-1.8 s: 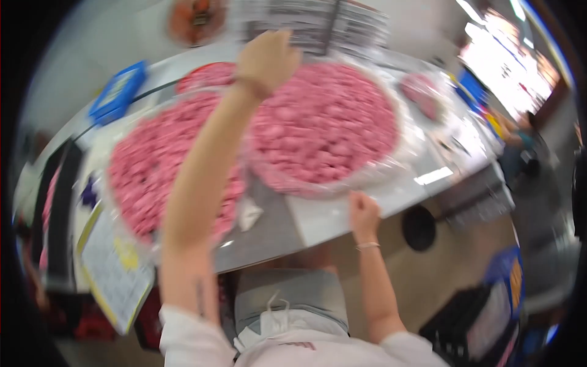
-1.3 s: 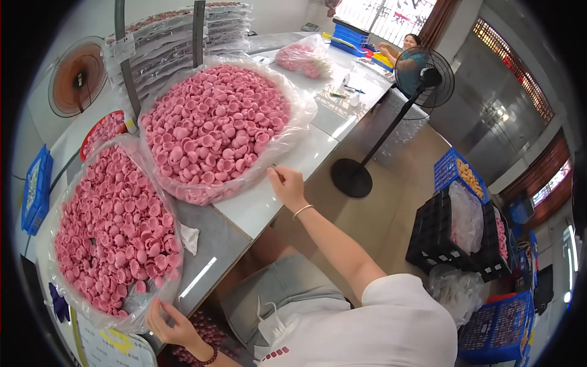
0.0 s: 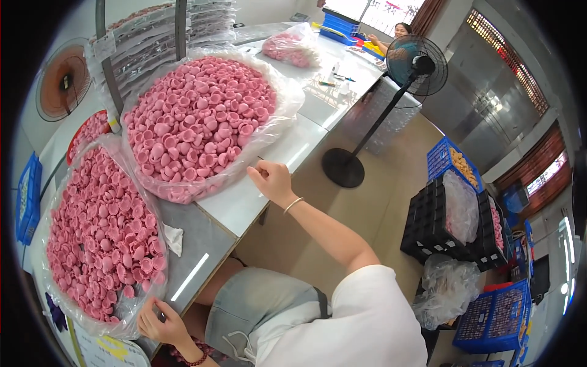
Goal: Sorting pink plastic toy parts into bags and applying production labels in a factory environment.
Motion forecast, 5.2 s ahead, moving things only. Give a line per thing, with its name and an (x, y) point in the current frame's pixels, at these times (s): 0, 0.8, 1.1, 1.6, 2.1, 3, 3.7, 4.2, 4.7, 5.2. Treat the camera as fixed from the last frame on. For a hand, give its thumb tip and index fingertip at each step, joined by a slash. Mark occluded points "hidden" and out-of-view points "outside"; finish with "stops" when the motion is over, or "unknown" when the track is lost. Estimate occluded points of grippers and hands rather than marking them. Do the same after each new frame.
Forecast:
left hand: (152, 301)/(149, 300) (156, 314)/(145, 311) (153, 312)/(143, 310) (156, 307)/(154, 309) (165, 319)/(157, 319) (160, 312)/(159, 311) (166, 225)/(163, 226) (159, 320)/(162, 327) (161, 322)/(169, 334) (159, 319)/(161, 326)
right hand: (251, 168)/(258, 175) (259, 180)/(258, 178) (251, 75)/(241, 71) (244, 88)/(237, 93) (119, 70)/(107, 54) (244, 85)/(229, 82) (256, 173)/(246, 173) stops

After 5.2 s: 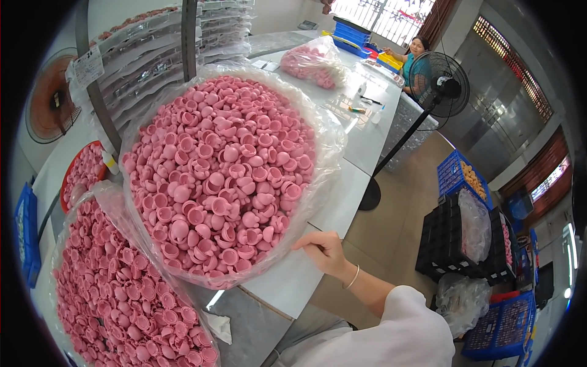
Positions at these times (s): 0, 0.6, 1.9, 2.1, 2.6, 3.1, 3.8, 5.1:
right hand: (307, 243)/(296, 246) (306, 243)/(294, 247) (307, 248)/(295, 252) (311, 244)/(301, 248) (311, 239)/(303, 221) (314, 227)/(304, 222) (310, 235)/(296, 232) unknown

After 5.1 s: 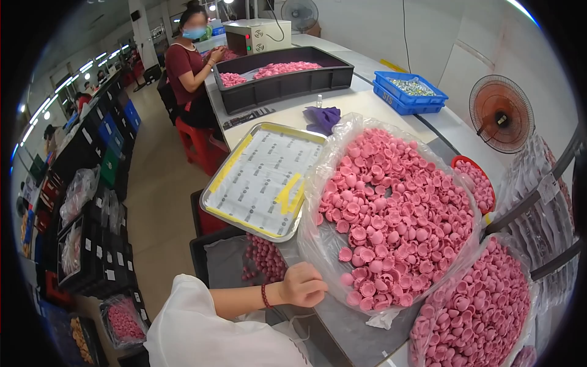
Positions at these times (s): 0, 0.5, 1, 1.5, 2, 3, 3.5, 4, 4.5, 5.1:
left hand: (323, 286)/(325, 288) (322, 283)/(323, 284) (314, 281)/(317, 283) (305, 264)/(305, 264) (320, 276)/(314, 266) unknown

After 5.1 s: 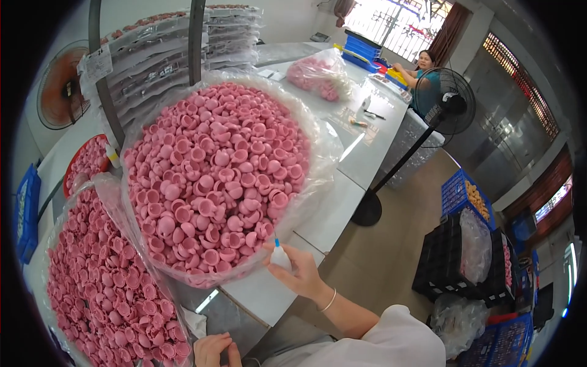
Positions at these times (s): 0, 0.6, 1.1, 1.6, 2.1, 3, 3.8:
small white glue bottle with blue nozzle: (280, 257) (282, 255) (287, 229) (289, 226) (285, 227) (281, 253) (282, 254)
left hand: (230, 345)/(228, 343) (234, 343)/(232, 340) outside (441, 351)/(456, 341) (400, 361)/(397, 348) (131, 358)/(113, 342) (132, 351)/(117, 349)
right hand: (272, 267)/(267, 245) (273, 265)/(268, 244) (279, 252)/(274, 235) (280, 235)/(271, 221) (277, 234)/(270, 224) (269, 262)/(267, 243) (273, 263)/(271, 244)

